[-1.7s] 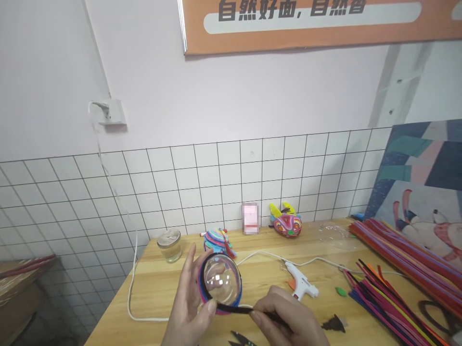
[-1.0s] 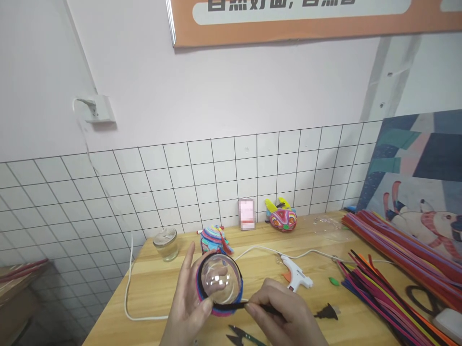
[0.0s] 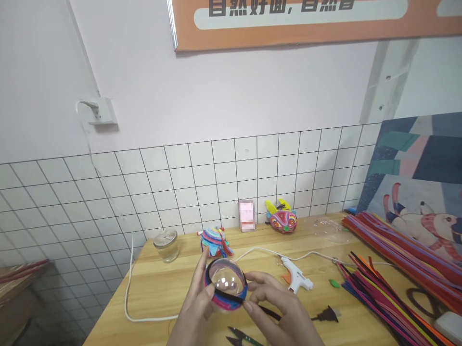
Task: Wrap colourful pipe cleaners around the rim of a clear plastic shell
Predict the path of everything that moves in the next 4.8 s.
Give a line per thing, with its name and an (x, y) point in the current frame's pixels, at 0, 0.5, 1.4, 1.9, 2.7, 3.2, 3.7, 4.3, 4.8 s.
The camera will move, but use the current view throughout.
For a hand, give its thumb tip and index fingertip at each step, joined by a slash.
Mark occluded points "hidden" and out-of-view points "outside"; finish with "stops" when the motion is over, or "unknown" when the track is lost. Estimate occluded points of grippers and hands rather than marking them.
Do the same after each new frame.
clear plastic shell with colourful wrapped rim: (227, 283) (227, 284) (226, 287) (227, 293) (232, 302) (233, 304) (231, 289) (231, 282) (231, 282)
black pipe cleaner: (231, 298) (234, 300) (235, 303) (235, 312) (235, 320) (233, 318) (231, 296) stops
left hand: (209, 276)/(207, 249) (221, 283)/(210, 251) (219, 288)/(204, 252) (217, 295)/(210, 253) (219, 294)/(211, 253) (205, 293)/(217, 257) unknown
right hand: (248, 300)/(248, 315) (246, 299)/(247, 317) (249, 297)/(248, 310) (247, 305)/(253, 320) (249, 322)/(240, 278) (253, 320)/(241, 274) (249, 295)/(244, 265) (244, 288)/(249, 259) (243, 289)/(249, 261)

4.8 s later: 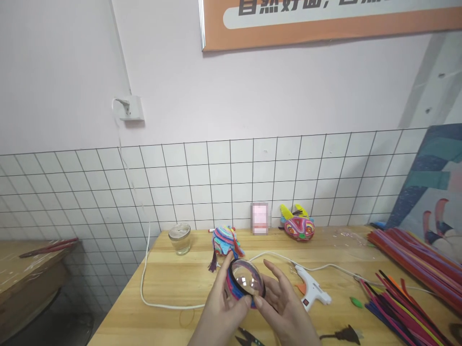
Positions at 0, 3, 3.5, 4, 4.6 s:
clear plastic shell with colourful wrapped rim: (245, 282) (184, 266) (192, 268) (232, 276) (247, 283)
black pipe cleaner: (245, 293) (190, 294) (196, 299) (240, 301) (252, 309)
left hand: (249, 292)/(233, 252) (165, 279)/(168, 235) (181, 289)/(172, 236) (233, 294)/(207, 243) (252, 304)/(219, 250)

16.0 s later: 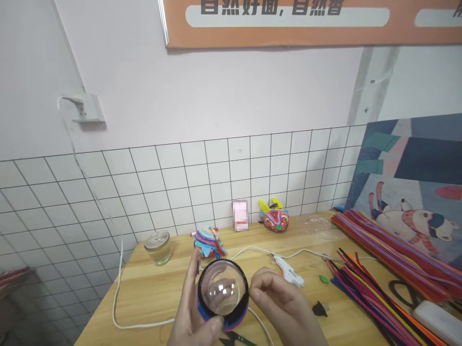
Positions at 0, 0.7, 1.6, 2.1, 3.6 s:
clear plastic shell with colourful wrapped rim: (223, 292) (221, 294) (220, 293) (221, 294) (210, 286)
black pipe cleaner: (235, 316) (232, 319) (233, 308) (231, 310) (216, 296)
left hand: (218, 310)/(194, 253) (215, 315)/(193, 252) (222, 306)/(200, 257) (219, 298)/(202, 258) (202, 282)/(189, 250)
right hand: (250, 288)/(252, 301) (251, 292)/(255, 308) (243, 295)/(243, 307) (237, 296)/(248, 310) (244, 298)/(245, 270)

